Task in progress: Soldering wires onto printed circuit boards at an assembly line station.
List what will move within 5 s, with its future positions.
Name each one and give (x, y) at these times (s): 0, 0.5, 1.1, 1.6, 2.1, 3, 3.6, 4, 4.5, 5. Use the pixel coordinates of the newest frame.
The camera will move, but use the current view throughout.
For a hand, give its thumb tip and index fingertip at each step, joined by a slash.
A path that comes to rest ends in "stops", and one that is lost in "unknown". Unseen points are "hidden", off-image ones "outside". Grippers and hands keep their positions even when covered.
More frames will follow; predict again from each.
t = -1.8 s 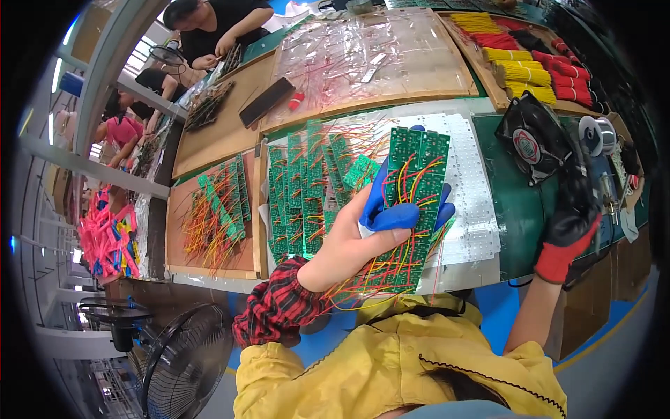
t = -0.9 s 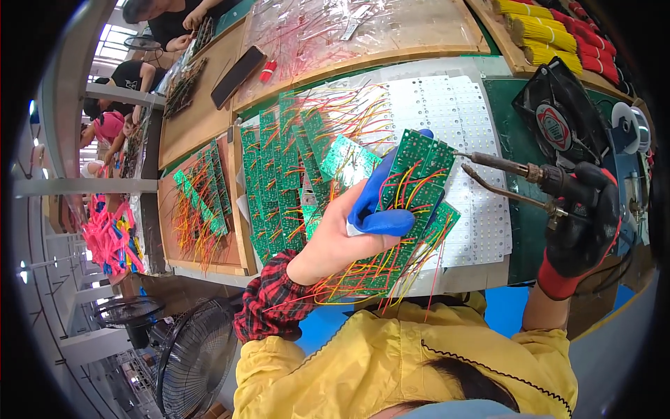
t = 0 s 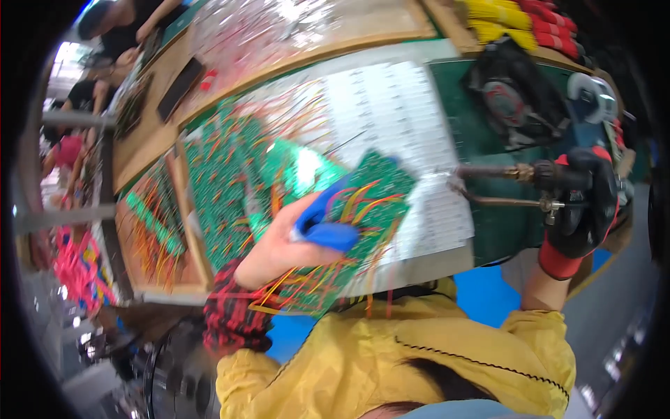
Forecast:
soldering iron with solder feed tube: (544, 175) (566, 156) (566, 150) (614, 147) (553, 156) (513, 198) (507, 202) (502, 204) (515, 192) (520, 191)
blue and white work glove: (325, 227) (311, 222) (313, 222) (326, 217) (329, 223) (334, 236) (332, 237) (334, 240) (335, 244) (337, 236)
green circuit board panel with wires: (348, 233) (333, 232) (334, 232) (344, 229) (345, 236) (343, 252) (342, 255) (341, 259) (340, 262) (347, 254)
left hand: (340, 256)/(347, 189) (323, 249)/(335, 195) (323, 247)/(336, 191) (334, 247)/(348, 188) (335, 248)/(351, 189) (342, 264)/(366, 203) (338, 268)/(368, 210) (338, 268)/(370, 210) (338, 274)/(377, 217) (341, 263)/(373, 212)
right hand: (577, 176)/(579, 138) (564, 174)/(577, 150) (561, 174)/(565, 157) (603, 195)/(622, 164) (591, 191)/(578, 135) (576, 216)/(556, 142) (555, 233)/(532, 148) (550, 233)/(520, 141) (554, 218)/(529, 145) (567, 197)/(549, 124)

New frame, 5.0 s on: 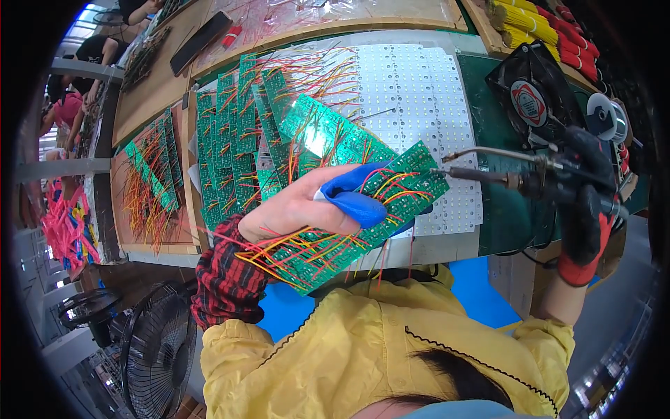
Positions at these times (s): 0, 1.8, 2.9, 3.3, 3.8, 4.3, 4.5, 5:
soldering iron with solder feed tube: (539, 184) (534, 203) (568, 184) (608, 184) (579, 157) (567, 167) (567, 165) (569, 189)
blue and white work glove: (353, 201) (351, 206) (362, 211) (362, 215) (343, 204) (361, 202) stops
green circuit board panel with wires: (361, 222) (360, 226) (383, 215) (381, 219) (370, 213) (384, 206) stops
left hand: (355, 230)/(391, 182) (354, 234)/(387, 179) (374, 239)/(397, 172) (372, 247)/(396, 185) (357, 243)/(375, 172) (376, 243)/(390, 168) (376, 245)/(391, 169) (380, 236)/(395, 160)
right hand: (584, 194)/(571, 129) (569, 228)/(566, 167) (592, 195)/(597, 164) (613, 217)/(626, 179) (596, 180)/(605, 162) (551, 165)/(551, 147) (575, 176)/(564, 166) (565, 249)/(546, 245)

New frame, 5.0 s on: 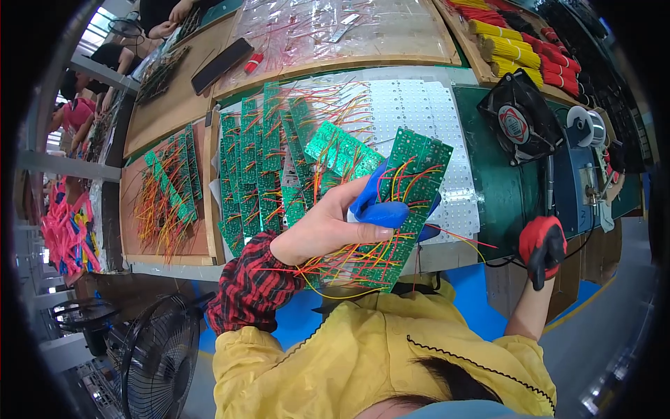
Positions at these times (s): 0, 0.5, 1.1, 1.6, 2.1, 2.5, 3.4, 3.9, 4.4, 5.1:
blue and white work glove: (377, 207) (361, 193) (333, 165) (261, 162) (263, 101) (253, 79) (263, 98) (234, 109) (201, 101) (69, 187)
green circuit board panel with wires: (401, 212) (390, 187) (440, 173) (361, 146) (324, 130) (306, 111) (317, 110) (278, 93) (242, 75) (183, 179)
left hand: (396, 237)/(406, 176) (384, 219)/(385, 163) (276, 143)/(339, 125) (226, 132)/(276, 84) (268, 99)/(266, 78) (246, 74)/(236, 62) (262, 80)/(241, 78) (238, 91)/(239, 82) (211, 98)/(194, 98) (74, 194)/(85, 194)
right hand: (556, 246)/(539, 247) (440, 179)/(440, 130) (477, 133)/(461, 100) (352, 97)/(336, 75) (316, 100)/(304, 64) (283, 73)/(272, 42) (277, 83)/(277, 49) (254, 55)/(253, 22) (234, 100)/(227, 65) (242, 123)/(220, 88)

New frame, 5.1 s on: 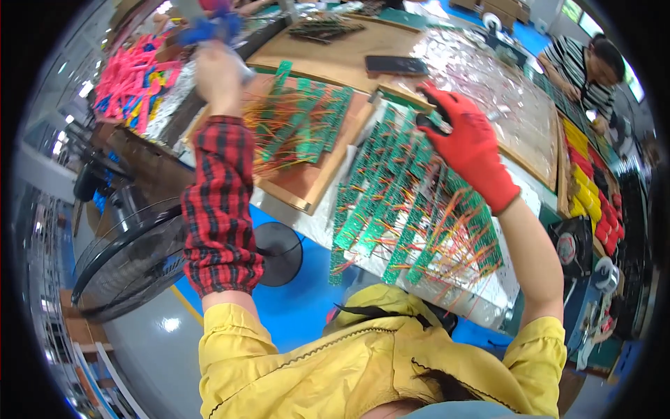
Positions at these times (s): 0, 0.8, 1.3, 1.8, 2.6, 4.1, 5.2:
blue and white work glove: (215, 34) (460, 124) (442, 140) (460, 193) (431, 210) (451, 146) (449, 158)
green circuit board panel with wires: (473, 218) (502, 198) (506, 192) (508, 201) (515, 194) (484, 181) (471, 177)
left hand: (217, 43)/(220, 54) (450, 110)/(460, 123) (437, 118)/(439, 128) (461, 180)/(455, 186) (454, 178)/(463, 160) (441, 102)/(467, 107) (468, 134)/(468, 131)
right hand: (425, 127)/(430, 93) (509, 194)/(516, 162) (519, 176)/(512, 164) (516, 174)/(505, 168) (530, 182)/(516, 162) (499, 163)/(495, 148) (488, 163)/(491, 139)

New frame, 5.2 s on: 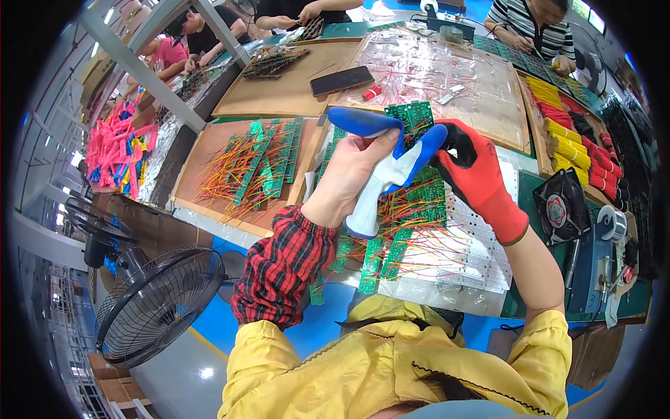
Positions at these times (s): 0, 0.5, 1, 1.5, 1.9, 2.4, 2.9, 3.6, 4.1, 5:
blue and white work glove: (387, 162) (389, 167) (366, 138) (364, 158) (368, 147) (338, 138) (322, 149) (160, 135) (365, 99) (313, 69)
green circuit board panel with wires: (419, 173) (410, 167) (394, 144) (377, 118) (349, 100) (347, 102) (305, 115) (269, 157) (259, 160) (259, 160)
left hand: (398, 132)/(402, 128) (402, 129)/(384, 127) (357, 96)/(349, 104) (373, 128)/(367, 113) (358, 115)/(339, 117) (343, 116)/(337, 112) (308, 125)/(287, 121) (131, 142)/(143, 123) (337, 93)/(327, 74) (312, 70)/(330, 51)
right hand: (434, 153)/(430, 127) (414, 138)/(422, 125) (393, 108)/(394, 88) (398, 129)/(393, 105) (372, 122)/(374, 99) (379, 129)/(373, 109) (322, 142)/(333, 127) (274, 162)/(285, 144) (415, 70)/(372, 61) (358, 125)/(349, 53)

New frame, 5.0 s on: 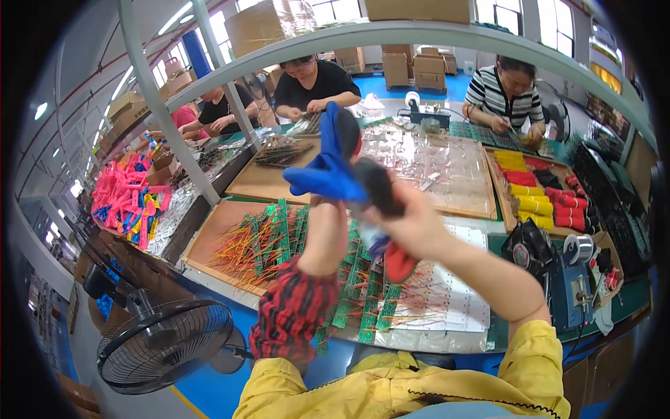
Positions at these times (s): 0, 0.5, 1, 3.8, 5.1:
soldering iron with solder feed tube: (548, 293) (548, 293) (548, 293) (524, 277) (515, 290)
left hand: (333, 173)/(344, 159) (346, 287)/(347, 274) (364, 313)/(369, 298) (443, 318)/(447, 314) (437, 310)/(438, 307)
right hand: (364, 211)/(358, 164) outside (518, 174)/(512, 169) (526, 280)/(529, 268) (513, 285)/(517, 278)

